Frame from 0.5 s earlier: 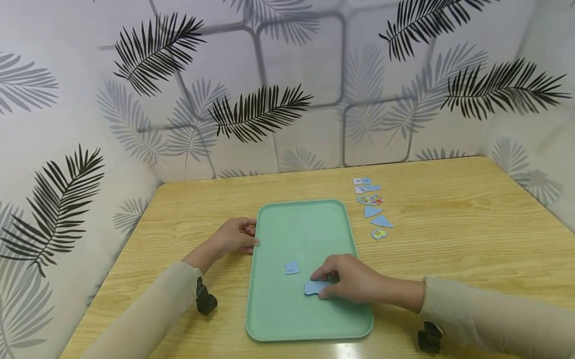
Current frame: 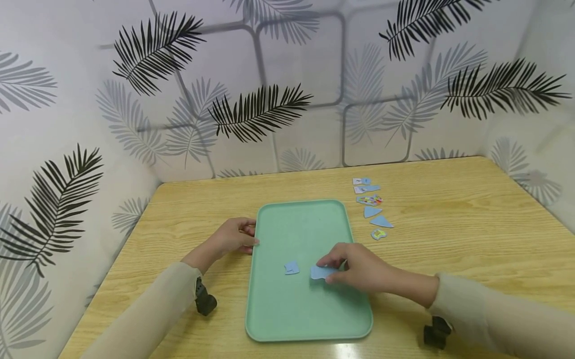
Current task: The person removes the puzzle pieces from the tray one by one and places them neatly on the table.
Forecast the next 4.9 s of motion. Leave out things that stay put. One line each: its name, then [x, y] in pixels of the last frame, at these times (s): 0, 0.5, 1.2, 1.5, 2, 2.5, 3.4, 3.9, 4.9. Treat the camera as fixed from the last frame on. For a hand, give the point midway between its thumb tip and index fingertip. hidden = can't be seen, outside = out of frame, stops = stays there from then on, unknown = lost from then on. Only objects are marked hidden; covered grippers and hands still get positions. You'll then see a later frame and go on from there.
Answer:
large light blue puzzle piece: [323, 272] [344, 256] [377, 243] [382, 243] [385, 245] stops
right hand: [321, 267] [340, 251] [369, 239] [374, 238] [377, 241] [377, 242] [376, 242] [377, 242] [359, 232]

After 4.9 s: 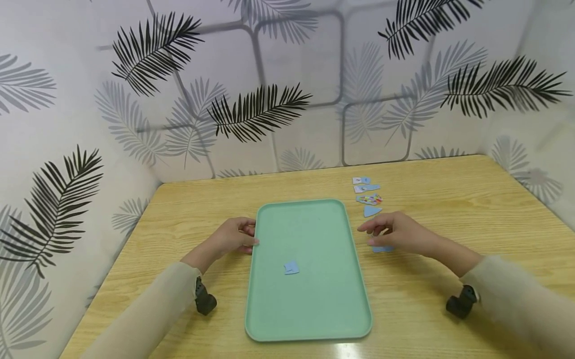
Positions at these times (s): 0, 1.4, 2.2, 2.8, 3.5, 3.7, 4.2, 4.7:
small squarish light blue puzzle piece: [291, 267] [291, 267] [291, 267] [292, 268] [291, 266] [292, 265] [303, 264] [318, 257]
right hand: [359, 232] [299, 256] [292, 261] [291, 262] [291, 262] [292, 261] [301, 260] [316, 253]

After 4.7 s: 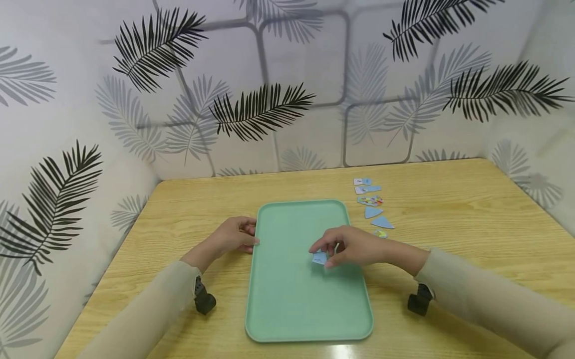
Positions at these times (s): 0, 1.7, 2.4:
small squarish light blue puzzle piece: [319, 258] [390, 263] [391, 265]
right hand: [317, 253] [382, 257] [385, 258]

